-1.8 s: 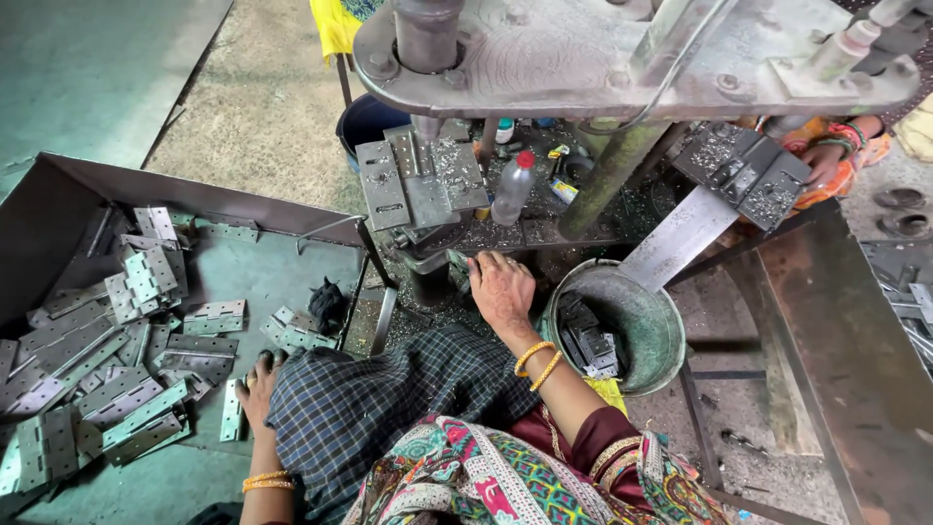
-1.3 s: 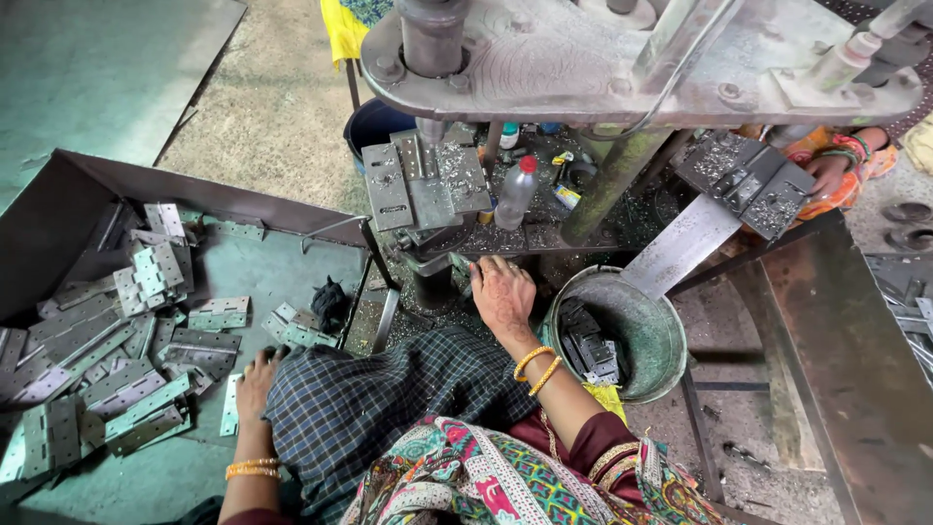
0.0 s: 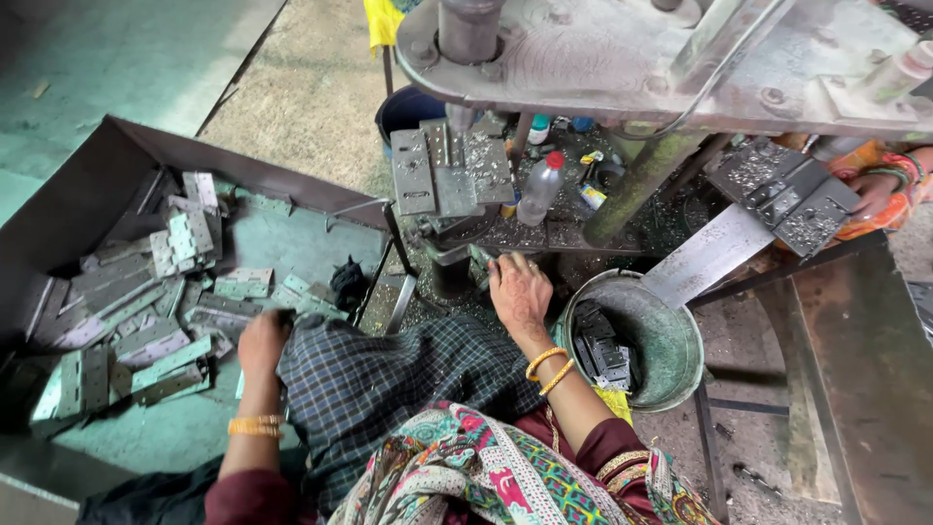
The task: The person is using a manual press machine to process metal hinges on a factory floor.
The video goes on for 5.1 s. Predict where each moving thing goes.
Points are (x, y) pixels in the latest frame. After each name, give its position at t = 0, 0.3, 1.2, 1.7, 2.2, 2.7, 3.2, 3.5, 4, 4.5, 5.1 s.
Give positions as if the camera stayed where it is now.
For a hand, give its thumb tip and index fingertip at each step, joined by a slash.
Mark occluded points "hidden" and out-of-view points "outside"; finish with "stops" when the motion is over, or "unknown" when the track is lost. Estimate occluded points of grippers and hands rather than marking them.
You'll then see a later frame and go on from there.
metal press lever handle: (478, 258) (477, 260) (478, 268) (480, 276) (478, 285) (481, 281) (475, 275) (471, 284) (475, 261) stops
steel hinge: (283, 316) (344, 232) (430, 152) (425, 149) (426, 141) (432, 154) (422, 151) (427, 138) (450, 208) (444, 164) (443, 191)
left hand: (284, 320)/(276, 313) (340, 239)/(340, 227) (445, 204)/(437, 194) (440, 204)/(435, 196) (437, 197)/(430, 180) (435, 193)/(432, 178) (427, 188)/(426, 172) (433, 178)/(427, 161) (448, 231)/(443, 212) (460, 217)/(451, 210) (460, 212)/(440, 199)
right hand: (490, 265)/(501, 263) (487, 273)/(501, 262) (487, 289)/(501, 279) (491, 300)/(505, 297) (489, 304)/(505, 303) (488, 304)/(505, 303) (489, 301)/(502, 295) (481, 310)/(499, 308) (479, 266)/(497, 264) (485, 272)/(499, 264) (499, 279)/(505, 274)

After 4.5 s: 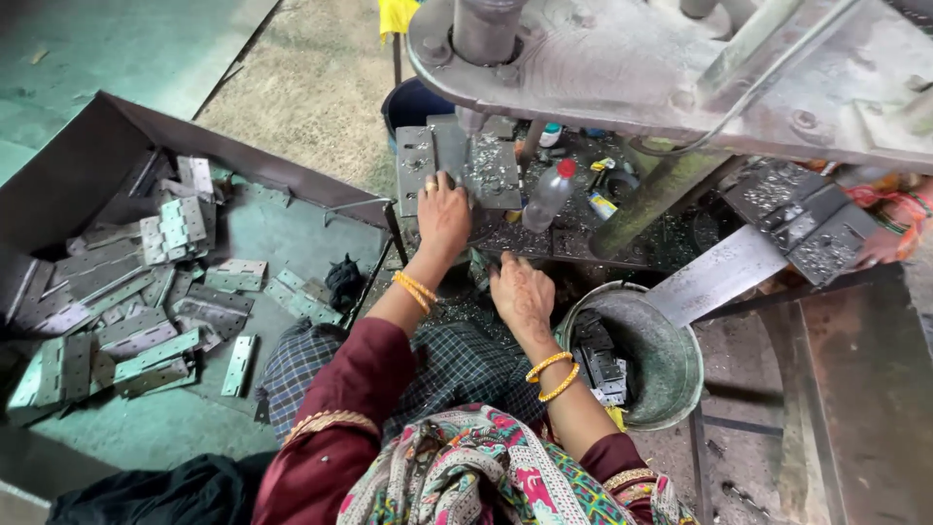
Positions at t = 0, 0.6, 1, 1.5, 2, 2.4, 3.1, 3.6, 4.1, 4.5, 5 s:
metal press lever handle: (484, 262) (484, 264) (489, 293) (484, 281) (482, 273) (484, 278) (485, 277) (481, 284) (486, 288) (486, 282) (464, 225)
steel hinge: (452, 157) (450, 185) (448, 179) (442, 169) (442, 165) (444, 161) (446, 149) (442, 155) (443, 150) (406, 143) hidden
left hand: (465, 213)/(457, 206) (465, 208)/(446, 193) (451, 204)/(443, 185) (444, 199)/(438, 186) (445, 196)/(436, 184) (444, 191)/(436, 181) (444, 194)/(439, 174) (441, 191)/(436, 171) (442, 174)/(439, 154) (421, 176)/(405, 142) (286, 217)/(254, 218)
right hand: (490, 272)/(504, 264) (503, 279)/(509, 274) (496, 314)/(510, 311) (492, 301)/(509, 299) (493, 296)/(506, 293) (491, 301)/(507, 300) (491, 300)/(510, 301) (489, 308)/(507, 304) (491, 307)/(506, 309) (493, 316)/(509, 311) outside/(430, 455)

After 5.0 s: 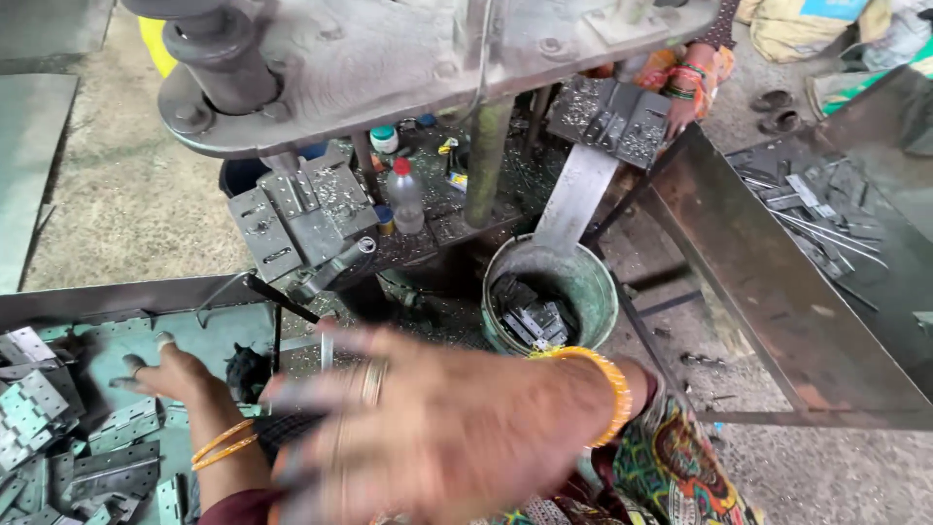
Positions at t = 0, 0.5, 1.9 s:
left hand: (163, 339)/(128, 356) (166, 342)/(129, 372) (175, 348)/(131, 376)

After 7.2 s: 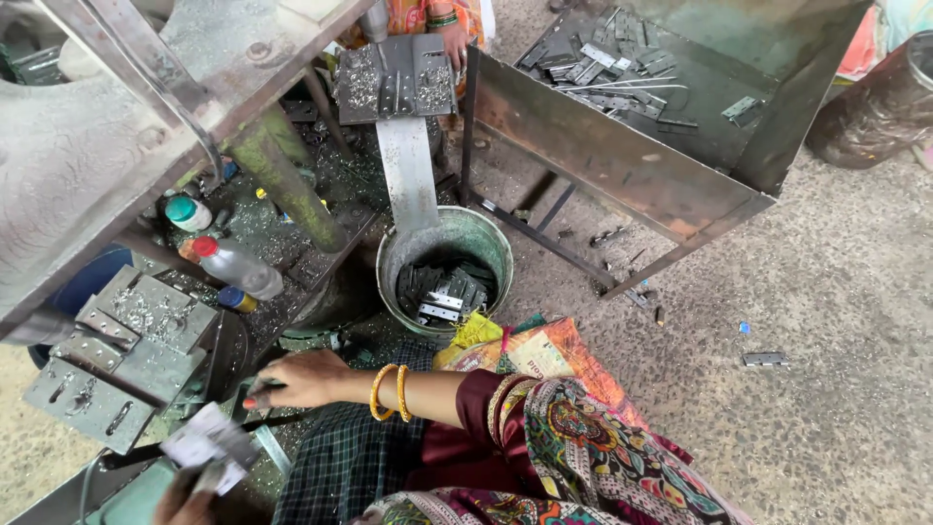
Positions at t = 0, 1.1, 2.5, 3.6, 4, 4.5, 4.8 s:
metal press lever handle: (248, 394) (269, 370) (284, 386) (279, 389) (281, 389) (281, 396) (237, 400)
steel hinge: hidden (167, 385) (95, 368) (81, 358) (80, 352) (74, 359) (114, 376)
right hand: (254, 413)/(263, 387) (282, 358)/(283, 340) (306, 389)/(314, 371) (315, 397)/(320, 377) (309, 398)/(319, 379) (314, 405)/(327, 388) (259, 399)/(271, 380)

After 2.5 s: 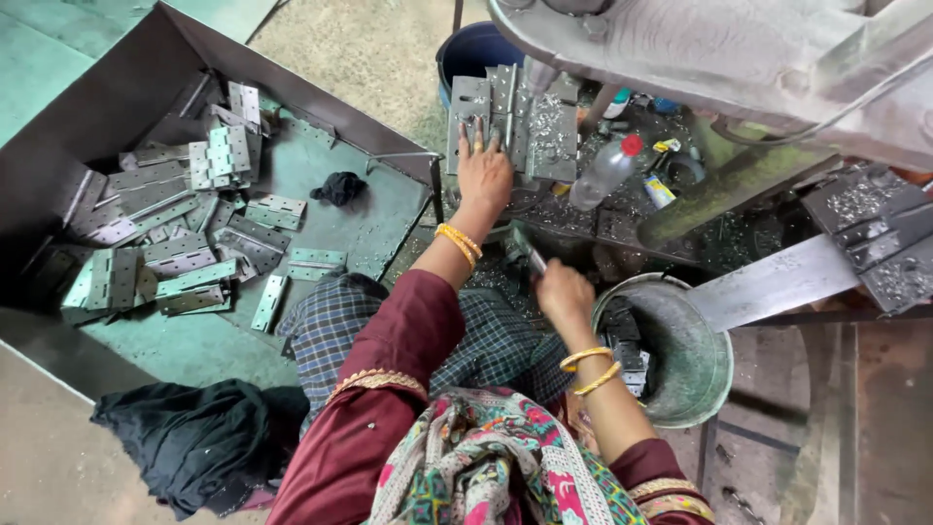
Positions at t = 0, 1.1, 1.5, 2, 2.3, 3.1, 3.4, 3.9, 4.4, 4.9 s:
metal press lever handle: (529, 252) (524, 248) (528, 252) (522, 255) (524, 230) (529, 239) (523, 234) (530, 240) (529, 243) (522, 241)
steel hinge: (504, 105) (506, 89) (510, 85) (504, 84) (507, 124) (512, 141) (497, 142) (505, 134) (507, 125) (499, 111)
left hand: (503, 163)/(501, 148) (501, 137)/(502, 117) (506, 134)/(504, 111) (496, 130)/(501, 107) (507, 176)/(499, 139) (509, 190)/(497, 172) (513, 167)/(496, 131) (506, 159)/(497, 146) (505, 156)/(503, 143) (496, 138)/(491, 135)
right hand: (535, 273)/(551, 272) (529, 284)/(544, 278) (530, 280)/(547, 280) (525, 287)/(540, 290) (531, 248)/(548, 249) (534, 247)/(548, 247) (532, 249)/(544, 240) (535, 262)/(552, 263) (541, 266)/(552, 265) (527, 264)/(547, 268)

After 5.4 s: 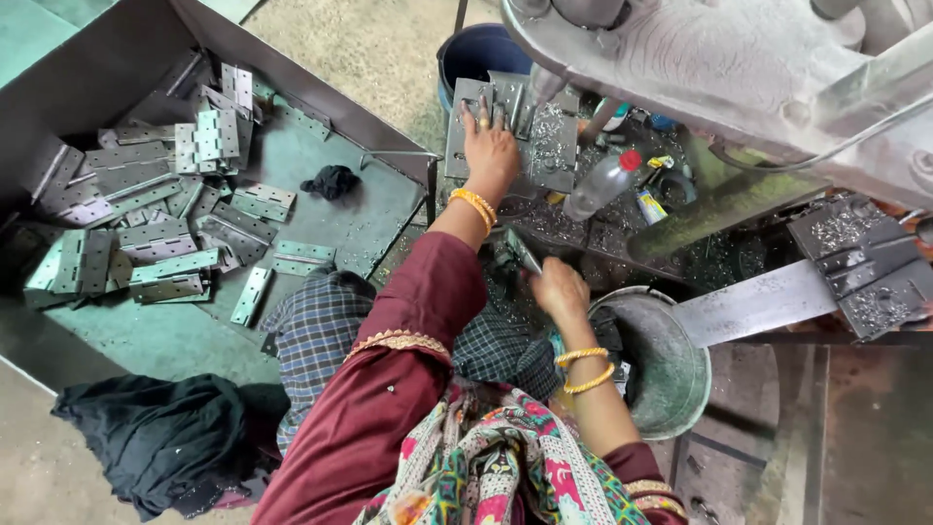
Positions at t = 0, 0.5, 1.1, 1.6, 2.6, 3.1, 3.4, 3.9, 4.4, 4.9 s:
metal press lever handle: (523, 252) (523, 244) (516, 243) (524, 240) (521, 247) (519, 261) (522, 251) (522, 253) (523, 272) (527, 242)
steel hinge: (510, 108) (404, 141) hidden hidden hidden hidden hidden hidden hidden hidden
steel hinge: (303, 258) hidden hidden (338, 250) (505, 104) (507, 97) (507, 115) (513, 104) (523, 108) (515, 178)
left hand: (508, 143)/(503, 122) (388, 150)/(390, 132) (310, 255)/(316, 235) (337, 258)/(323, 241) (505, 164)/(500, 152) (500, 158)/(499, 150) (494, 157)/(494, 150) (504, 143)/(503, 132) (509, 147)/(511, 132) (497, 200)/(502, 180)
right hand: (525, 277)/(544, 279) (528, 257)/(548, 249) (537, 240)/(549, 248) (538, 244)/(547, 247) (526, 273)/(541, 266) (525, 276)/(539, 277) (526, 280)/(539, 279) (523, 279)/(541, 279) (519, 295)/(538, 298) (528, 248)/(548, 252)

